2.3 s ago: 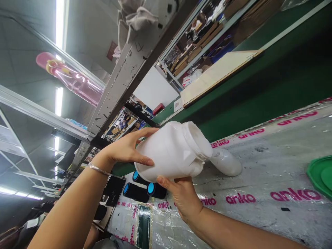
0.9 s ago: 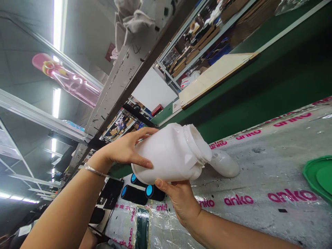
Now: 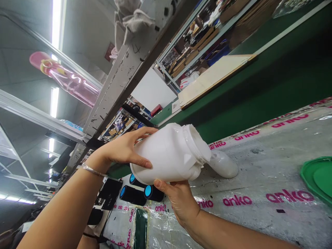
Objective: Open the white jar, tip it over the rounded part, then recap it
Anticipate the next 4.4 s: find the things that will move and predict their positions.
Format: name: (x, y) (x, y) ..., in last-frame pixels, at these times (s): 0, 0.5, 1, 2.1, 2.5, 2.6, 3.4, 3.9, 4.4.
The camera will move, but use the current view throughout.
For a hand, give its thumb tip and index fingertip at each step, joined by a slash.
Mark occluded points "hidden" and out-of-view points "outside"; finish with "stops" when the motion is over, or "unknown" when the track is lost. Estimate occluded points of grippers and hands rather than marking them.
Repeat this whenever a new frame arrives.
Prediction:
left hand: (151, 168)/(160, 133) (149, 168)/(159, 132) (149, 167)/(159, 133) (150, 167)/(159, 132) (149, 165)/(159, 132) (149, 165)/(159, 132) (148, 166)/(157, 134) (144, 167)/(152, 135) (142, 168)/(149, 135)
right hand: (155, 181)/(165, 155) (154, 181)/(160, 157) (154, 181)/(161, 157) (154, 180)/(164, 155) (154, 180)/(164, 155) (154, 179)/(163, 155) (153, 181)/(160, 157) (151, 181)/(166, 154) (150, 181)/(175, 154)

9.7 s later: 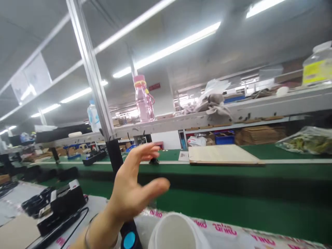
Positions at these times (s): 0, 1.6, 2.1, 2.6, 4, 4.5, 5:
white plastic jar: (177, 235) (177, 235) (177, 235) (177, 235) (177, 235) (177, 235) outside
left hand: (164, 183)/(153, 147) (208, 193)/(208, 189) (171, 214)/(171, 208) (138, 233)/(138, 213) outside/(143, 227) outside/(152, 232) outside/(170, 244)

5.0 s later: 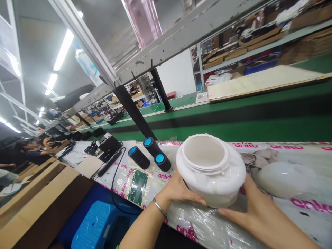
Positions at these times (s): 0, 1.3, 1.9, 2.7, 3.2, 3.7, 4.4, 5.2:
white plastic jar: (210, 171) (271, 152) (280, 151) (291, 144) (300, 143) (303, 144) (304, 143) (293, 141)
left hand: (211, 213)/(194, 156) (216, 176)/(231, 120) (224, 174)/(240, 115) (227, 166)/(248, 109) (229, 164)/(255, 105) (232, 167)/(255, 105) (230, 165)/(256, 104) (215, 160)/(257, 104)
right hand: (216, 202)/(230, 160) (236, 178)/(221, 153) (239, 179)/(213, 151) (256, 178)/(214, 147) (260, 180)/(213, 151) (260, 182)/(211, 160) (267, 180)/(215, 149) (258, 178)/(216, 148)

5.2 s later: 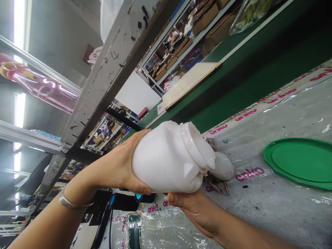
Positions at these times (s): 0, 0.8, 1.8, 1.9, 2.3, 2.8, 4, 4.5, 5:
left hand: (145, 193)/(154, 131) (146, 194)/(155, 131) (146, 194)/(156, 130) (147, 193)/(157, 130) (146, 194)/(157, 130) (146, 195)/(157, 130) (149, 199)/(157, 131) (149, 199)/(156, 131) (146, 195)/(156, 130)
right hand: (168, 198)/(158, 170) (167, 199)/(157, 171) (169, 198)/(158, 173) (169, 198)/(157, 173) (168, 198)/(157, 172) (170, 202)/(156, 176) (171, 201)/(156, 178) (170, 203)/(160, 188) (169, 200)/(158, 181)

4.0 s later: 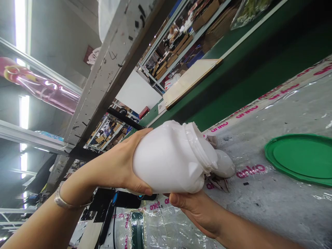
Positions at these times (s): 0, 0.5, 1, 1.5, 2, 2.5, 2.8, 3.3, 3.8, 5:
right hand: (171, 198)/(156, 176) (169, 199)/(161, 186) (169, 197)/(158, 179) (170, 197)/(157, 174) (169, 198)/(157, 171) (169, 198)/(157, 174) (169, 198)/(157, 175) (169, 196)/(158, 172) (169, 191)/(160, 170) (168, 191)/(160, 167)

